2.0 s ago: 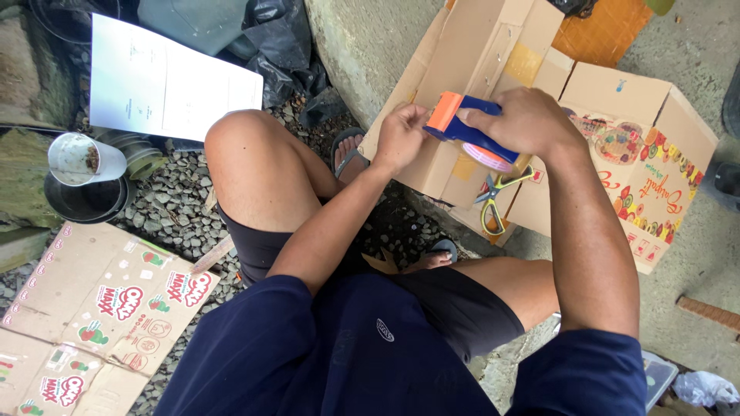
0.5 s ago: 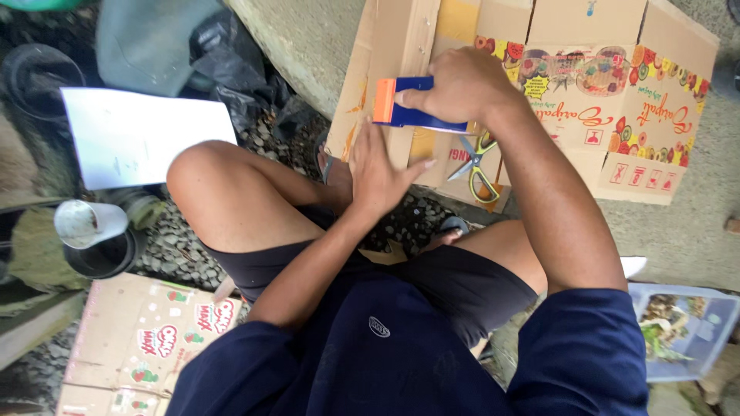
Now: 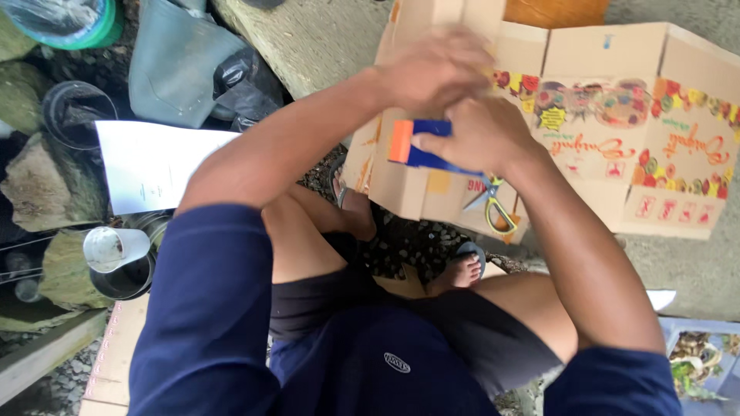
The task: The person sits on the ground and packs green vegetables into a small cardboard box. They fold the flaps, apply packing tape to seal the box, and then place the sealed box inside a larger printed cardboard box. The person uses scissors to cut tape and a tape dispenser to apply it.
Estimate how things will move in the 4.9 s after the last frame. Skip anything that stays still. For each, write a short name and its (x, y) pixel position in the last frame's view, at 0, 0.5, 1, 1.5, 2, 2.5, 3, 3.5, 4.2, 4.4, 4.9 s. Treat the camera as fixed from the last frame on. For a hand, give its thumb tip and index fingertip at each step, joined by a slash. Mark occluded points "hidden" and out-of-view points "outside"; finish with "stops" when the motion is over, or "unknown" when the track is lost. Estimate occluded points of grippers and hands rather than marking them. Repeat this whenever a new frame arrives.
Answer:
blue and orange tape dispenser: (430, 146) (434, 152) (501, 176) (502, 175) (497, 169) (513, 194) (511, 150) (495, 148) (526, 310) (510, 307) (503, 209)
small taped cardboard box: (437, 104) (443, 105) (431, 116) (433, 119) (437, 108) (428, 106) (430, 100) (424, 89) (414, 97) stops
left hand: (461, 102)/(485, 89) (475, 140)/(471, 144) (461, 146)/(459, 142) (460, 147)/(466, 142) (433, 165)/(461, 160) (442, 196)/(446, 164) (421, 129)/(390, 78) (406, 129)/(370, 108) (491, 287)/(497, 270) (478, 275)/(475, 270) (382, 115)/(383, 116)
right hand: (418, 145)/(451, 131) (427, 153)/(466, 153) (497, 177)/(529, 175) (502, 178)/(525, 176) (493, 168)/(520, 170) (517, 187)/(532, 205) (552, 153)/(519, 150) (533, 150)/(511, 141) (522, 318)/(543, 298) (507, 318)/(530, 302) (505, 218)/(537, 207)

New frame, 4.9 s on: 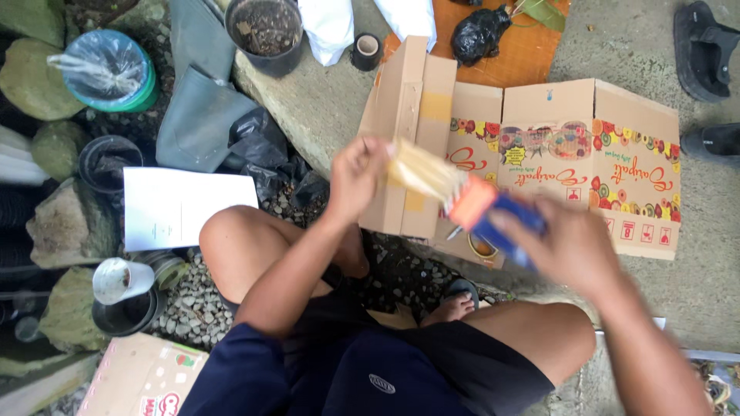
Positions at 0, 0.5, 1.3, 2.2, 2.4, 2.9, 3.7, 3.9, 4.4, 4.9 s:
blue and orange tape dispenser: (495, 217) (459, 102) (456, 120) (493, 143) (492, 142) (485, 141) (489, 141) (491, 142) (481, 139) (495, 161)
small taped cardboard box: (413, 139) (408, 156) (405, 156) (408, 160) (410, 162) (406, 163) (403, 157) stops
left hand: (389, 151)/(390, 153) (381, 107)/(378, 107) (444, 76)/(455, 69) (456, 85)/(451, 85) (456, 86)/(452, 85) (454, 89)/(448, 87) (446, 144)/(459, 106) (446, 144)/(460, 105) (445, 143)/(453, 126) (449, 142)/(444, 128)
right hand: (496, 221)/(525, 215) (438, 87)/(471, 86) (447, 105)/(476, 113) (491, 130)/(515, 132) (488, 130)/(512, 134) (483, 129)/(505, 133) (488, 134)/(509, 133) (491, 138)/(514, 132) (475, 130)/(506, 134) (488, 132)/(513, 134)

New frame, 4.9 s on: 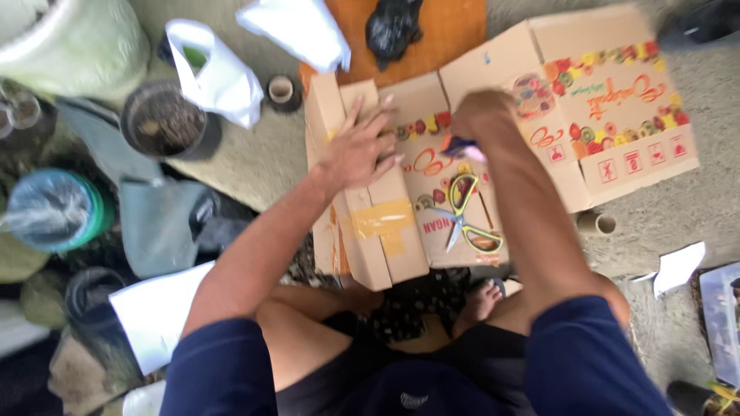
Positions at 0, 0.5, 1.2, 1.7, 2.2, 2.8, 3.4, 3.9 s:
blue and orange tape dispenser: (465, 147) (631, 221) (641, 240) (618, 213) (611, 220) stops
yellow-handled scissors: (462, 217) (462, 217) (462, 217) (462, 217) (462, 217) (462, 217) (453, 190) (394, 55)
small taped cardboard box: (368, 183) (363, 178) (358, 169) (343, 173) (357, 157) (349, 165) (367, 147) (362, 143)
left hand: (401, 159)/(393, 144) (406, 179)/(396, 140) (382, 227)/(354, 188) (312, 233)/(286, 212) (332, 186)/(316, 164) (332, 192)/(308, 169) (381, 162)/(372, 124) (384, 166)/(375, 125)
right hand: (442, 126)/(469, 116) (642, 217)/(648, 225) (621, 255)/(646, 260) (590, 228)/(615, 219) (396, 163)/(389, 152) (419, 190)/(421, 174) (458, 212)/(462, 209) (391, 101)/(393, 99)

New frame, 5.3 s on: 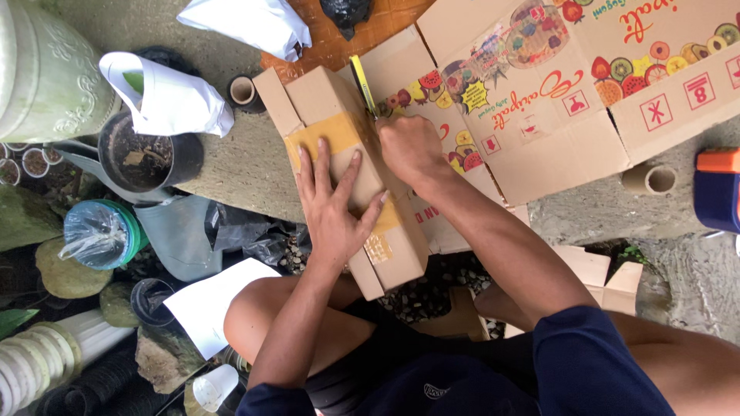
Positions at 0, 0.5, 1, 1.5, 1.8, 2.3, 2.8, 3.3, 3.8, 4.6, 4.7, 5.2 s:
yellow-handled scissors: (365, 92) (388, 136) (408, 176) (420, 214) (428, 233) (629, 206) (586, 198) stops
small taped cardboard box: (343, 179) (345, 182) (352, 186) (358, 199) (358, 197) (352, 187) (352, 171) (336, 178) (325, 174) (347, 161) (349, 154) (385, 138)
flattened fruit-printed cardboard box: (526, 98) (526, 98) (526, 98) (526, 98) (526, 98) (526, 98) (533, 112) (517, 89) (505, 110) (495, 100) (494, 96) (503, 87)
left hand: (381, 196)/(358, 154) (380, 193)/(356, 154) (380, 190)/(357, 153) (379, 187)/(356, 152) (377, 186)/(354, 151) (363, 187)/(338, 152) (309, 217)/(310, 203) (314, 214)/(311, 197) (300, 214)/(298, 198) (345, 213)/(296, 195) (356, 211)/(298, 191) (395, 187)/(338, 161)
right hand: (389, 136)/(387, 133) (406, 180)/(407, 177) (433, 223)/(431, 217) (445, 260)/(441, 252) (454, 282)/(450, 269) (613, 242)/(623, 236) (519, 223)/(539, 207) (386, 194)/(382, 171) (353, 204)/(363, 173) (411, 169)/(397, 166) (415, 163)/(408, 153) (414, 150)/(421, 148)

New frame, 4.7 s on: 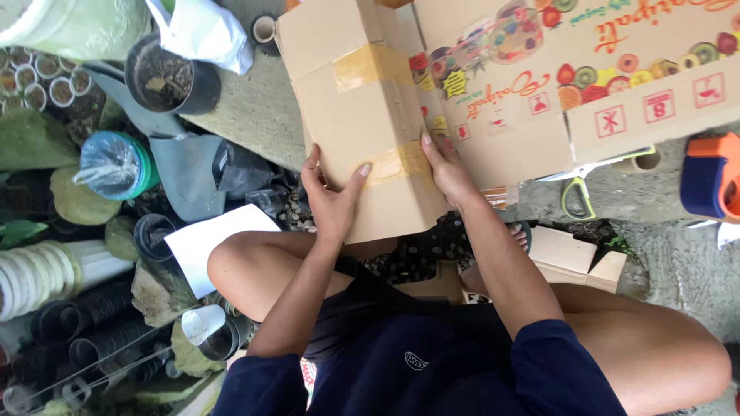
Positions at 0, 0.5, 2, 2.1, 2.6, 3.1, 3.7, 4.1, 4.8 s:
small taped cardboard box: (364, 119) (401, 105) (367, 127) (369, 124) (393, 118) (402, 105) (400, 110) (417, 127) (427, 147)
flattened fruit-printed cardboard box: (509, 87) (527, 79) (510, 120) (509, 116) (508, 112) (520, 97) (495, 78) (538, 68) (603, 81)
left hand: (364, 172)/(312, 147) (404, 154)/(354, 121) (339, 175)/(327, 152) (341, 174)/(328, 150) (376, 164)/(348, 139) (360, 164)/(372, 141) (364, 145)/(360, 140) (384, 186)/(369, 131) (335, 150)/(357, 107)
right hand: (426, 137)/(420, 129) (427, 119)/(433, 124) (492, 186)/(495, 180) (492, 187)/(495, 181) (493, 180)/(499, 178) (447, 180)/(456, 165) (419, 157)/(446, 139) (424, 201)/(454, 155) (436, 202)/(439, 187)

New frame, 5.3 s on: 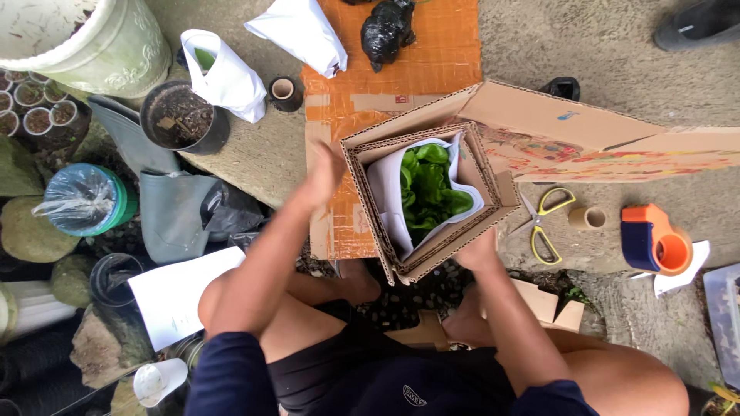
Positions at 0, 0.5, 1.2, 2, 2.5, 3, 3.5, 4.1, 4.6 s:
small taped cardboard box: (428, 194) (424, 199) (414, 205) (387, 221) (383, 213) (400, 208) (365, 260) hidden hidden
flattened fruit-printed cardboard box: (549, 136) (545, 147) (546, 153) (510, 184) (519, 190) (525, 160) (504, 206) (465, 224) (458, 232)
left hand: (338, 144)/(361, 152) (425, 153)/(424, 135) (402, 149)/(391, 137) (358, 180)/(367, 160) (338, 165)/(340, 147) (336, 164)/(336, 155) (336, 212)/(336, 187) (312, 229)/(326, 210) (360, 209)/(353, 184)
right hand: (442, 231)/(456, 201) (503, 183)/(476, 140) (478, 233)/(469, 155) (528, 284)/(564, 245) (639, 244)/(660, 228) (636, 226)/(640, 210) (550, 338)/(550, 316) (455, 278)/(482, 250) (425, 377)/(422, 367)

